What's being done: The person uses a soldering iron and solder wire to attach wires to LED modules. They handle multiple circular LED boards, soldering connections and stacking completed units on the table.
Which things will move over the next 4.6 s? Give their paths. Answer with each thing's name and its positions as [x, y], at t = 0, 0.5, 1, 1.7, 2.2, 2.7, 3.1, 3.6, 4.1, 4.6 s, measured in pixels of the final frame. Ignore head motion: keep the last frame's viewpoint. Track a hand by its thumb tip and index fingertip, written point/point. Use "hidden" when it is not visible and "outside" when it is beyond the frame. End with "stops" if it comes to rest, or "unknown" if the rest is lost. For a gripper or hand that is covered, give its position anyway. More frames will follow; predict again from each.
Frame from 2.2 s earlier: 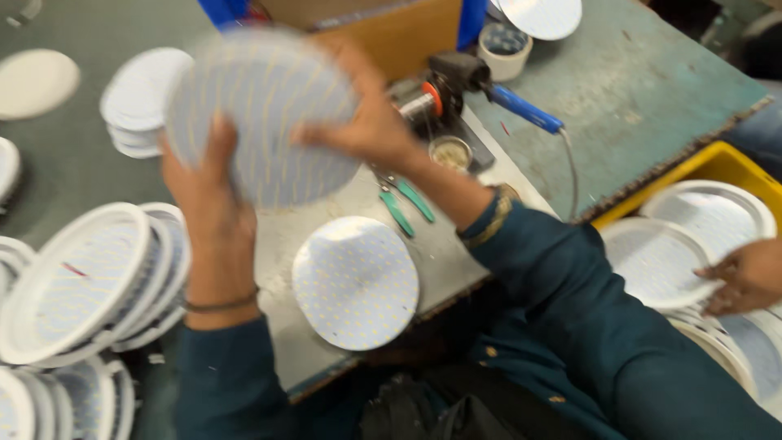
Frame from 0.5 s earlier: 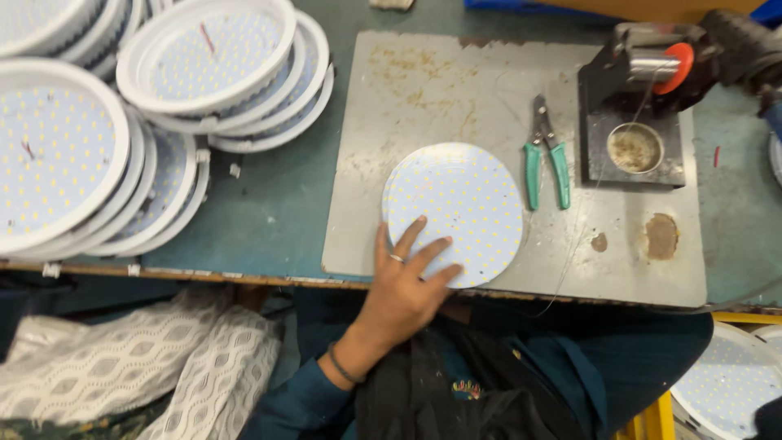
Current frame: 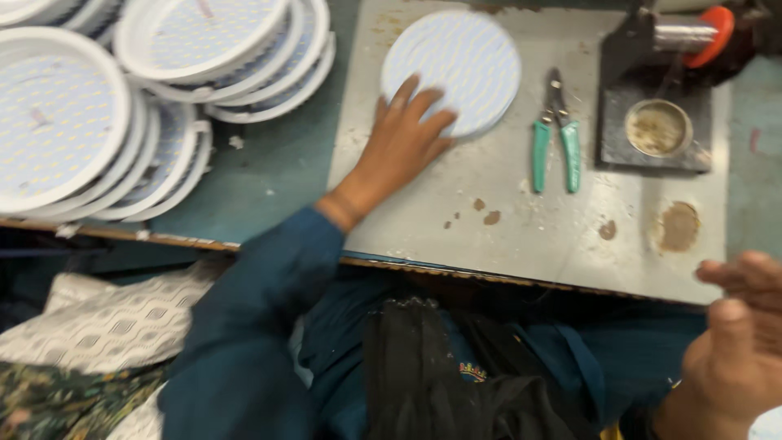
stack of flat round LED boards: [451, 73] [467, 19] [486, 13] stops
round LED light in white housing: [202, 22] [202, 22] [202, 22] [276, 20] [357, 73] [466, 178] [482, 196] [502, 192] [484, 185] [473, 178]
stack of white LED light housings: [259, 81] [259, 81] [259, 81] [307, 91] [385, 146] [468, 204] [517, 203] [517, 203] hidden hidden
left hand: [451, 146]/[452, 120] [474, 85]/[473, 35] [276, 24]/[257, 1] [274, 14]/[264, 12] [350, 33]/[347, 34] [467, 92]/[479, 74] [544, 81]/[552, 45] [437, 180]/[446, 159] [460, 169]/[471, 147] [473, 187]/[472, 184]
right hand: [717, 303]/[750, 284] [558, 274]/[572, 237] [373, 78]/[385, 47] outside/[312, 12] [422, 71]/[389, 57] [551, 261]/[639, 192] [492, 296]/[497, 276] [518, 324]/[539, 269] [435, 293]/[458, 280] [453, 293]/[456, 292]

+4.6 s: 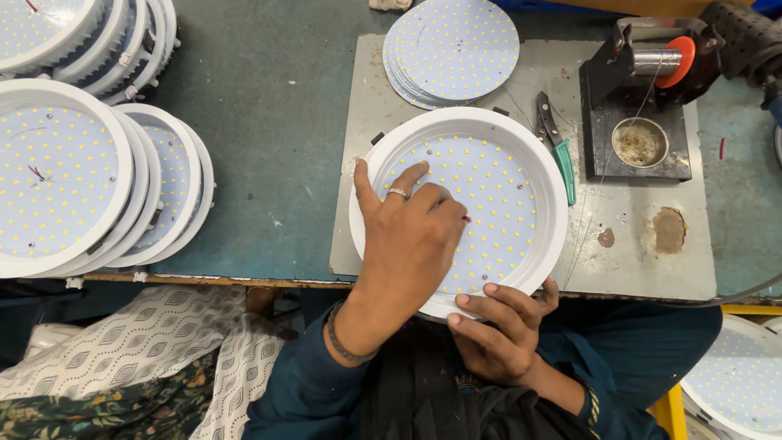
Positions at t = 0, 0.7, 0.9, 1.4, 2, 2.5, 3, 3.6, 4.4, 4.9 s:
round LED light in white housing: [459, 213] [466, 210] [466, 207] [468, 208] [474, 211] [470, 210] [485, 207] [477, 205] stops
blue-handled soldering iron: [775, 105] [775, 105] [775, 105] [775, 105] [775, 105] outside outside [616, 221] [623, 230] [642, 231]
left hand: [461, 218]/[459, 215] [452, 203]/[464, 203] [463, 224]/[468, 218] [459, 217]/[454, 215] [467, 220]/[462, 213] stops
right hand: [451, 319]/[453, 319] [454, 323]/[454, 322] [456, 322]/[453, 323] [460, 324]/[455, 326] [664, 286]/[705, 261] outside outside [744, 227]/[749, 236] [758, 235]/[766, 241] [780, 237]/[780, 247]

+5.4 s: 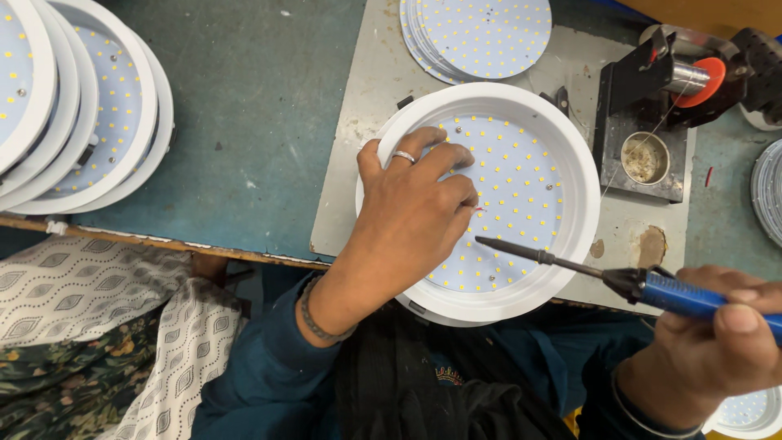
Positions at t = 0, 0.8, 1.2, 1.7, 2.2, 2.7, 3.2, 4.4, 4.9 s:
blue-handled soldering iron: [655, 288] [646, 262] [658, 280] outside [744, 192] [727, 182] [727, 188] [749, 202] [663, 219]
left hand: [468, 212]/[465, 209] [463, 214]/[461, 213] [461, 214]/[460, 213] [473, 212]/[470, 206] [477, 217]/[475, 212] [476, 217]/[475, 213] [477, 218]/[474, 213] [414, 345]/[409, 295] [443, 120]/[491, 76]
right hand: [723, 305]/[728, 314] [728, 268]/[727, 272] [735, 301]/[738, 301] outside [754, 194]/[752, 190] [739, 183]/[735, 181] [738, 187]/[732, 185] outside [648, 276]/[666, 226]

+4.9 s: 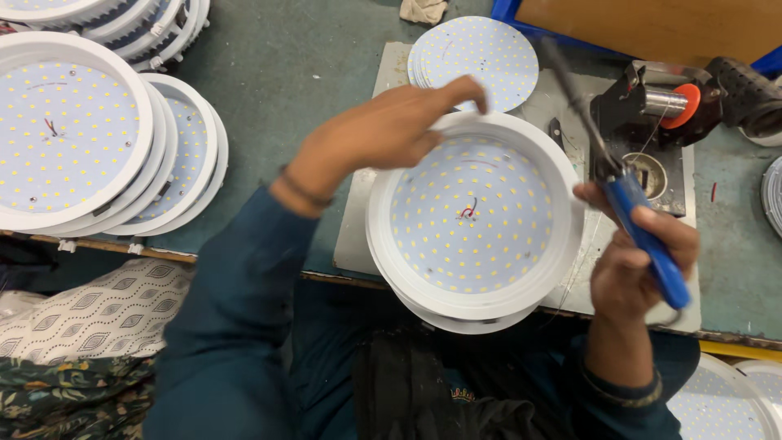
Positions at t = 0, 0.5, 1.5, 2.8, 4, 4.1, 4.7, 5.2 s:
round LED light in white housing: [473, 215] [475, 214] [488, 221] [485, 220] [474, 222] stops
blue-handled soldering iron: [626, 198] [617, 188] [616, 131] [747, 223] [646, 268] [646, 272] [658, 265] [732, 259]
left hand: [439, 144]/[473, 104] [468, 232]/[476, 214] [470, 226]/[471, 225] [474, 233]/[474, 229] [466, 229]/[465, 230] [465, 230]/[464, 231] [463, 229]/[463, 232] [446, 183]/[441, 154]
right hand: [633, 256]/[647, 210] [566, 231]/[609, 220] [571, 206]/[616, 170] [779, 320]/[717, 253] [689, 271]/[689, 276] [697, 274]/[696, 283] [717, 268]/[709, 281] outside/[777, 271]

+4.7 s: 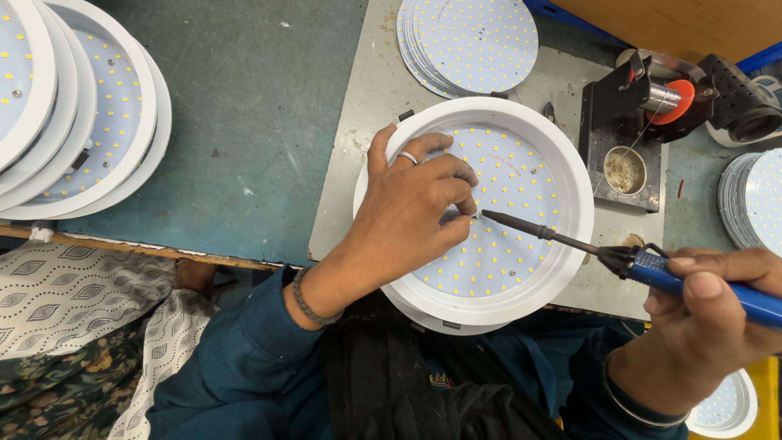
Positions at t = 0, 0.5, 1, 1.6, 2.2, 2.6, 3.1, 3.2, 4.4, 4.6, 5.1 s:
round LED light in white housing: [474, 213] [478, 209] [430, 73] outside stops
round LED light in white housing: hidden hidden [444, 226] [444, 226] [454, 226] [456, 225] [454, 223] [453, 224] [456, 225] [453, 224] [463, 220]
blue-handled soldering iron: [648, 266] [711, 265] [658, 165] [610, 257] [558, 187] [548, 172] [547, 169] [546, 171] [549, 172] [548, 172] [586, 188]
left hand: [462, 218]/[461, 220] [450, 164]/[450, 129] [321, 1]/outside [383, 145]/[390, 128] [446, 231]/[448, 230] [446, 235]/[464, 230] [452, 222]/[447, 218] [448, 220]/[442, 218] [458, 236]/[459, 230] [460, 239]/[454, 233] [449, 232]/[441, 229]
right hand: [707, 277]/[693, 286] [773, 294]/[750, 279] [715, 320]/[677, 298] [614, 300]/[626, 256] [522, 248]/[559, 200] [526, 242]/[547, 188] [525, 238]/[544, 184] [524, 239]/[543, 185] [527, 238]/[548, 187] [527, 237]/[548, 188] [551, 235]/[586, 196]

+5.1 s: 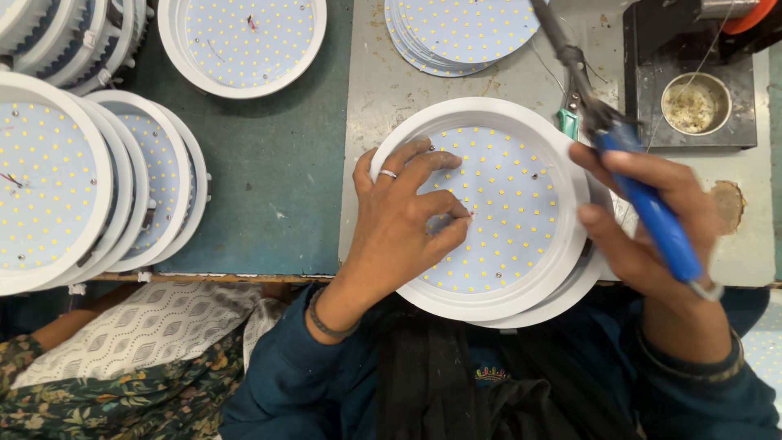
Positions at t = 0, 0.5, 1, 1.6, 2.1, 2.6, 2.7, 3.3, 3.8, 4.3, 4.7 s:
round LED light in white housing: [479, 209] [473, 211] [472, 211] [469, 207] [472, 207] [475, 223] [465, 242] [491, 215] [499, 218] [506, 217] [506, 217]
blue-handled soldering iron: [617, 147] [749, 198] [717, 232] [629, 230] [684, 218] [632, 101] [618, 106] [638, 166] [661, 184] [669, 183] [769, 229]
left hand: [465, 225]/[457, 223] [460, 223]/[452, 222] [456, 221]/[451, 221] [453, 219]/[448, 220] [453, 218]/[448, 222] [445, 347]/[434, 302] [438, 348]/[418, 317] [476, 197]/[489, 177] [495, 233]/[495, 232] [494, 227]/[488, 226] [496, 226]/[487, 228]
right hand: [583, 211]/[616, 158] [748, 275]/[715, 194] [764, 237]/[752, 213] [635, 224]/[650, 211] [711, 211]/[722, 199] [580, 157]/[630, 87] [560, 166]/[616, 93] [587, 219]/[633, 164] [597, 238]/[652, 188] [600, 234]/[665, 182] [731, 254]/outside

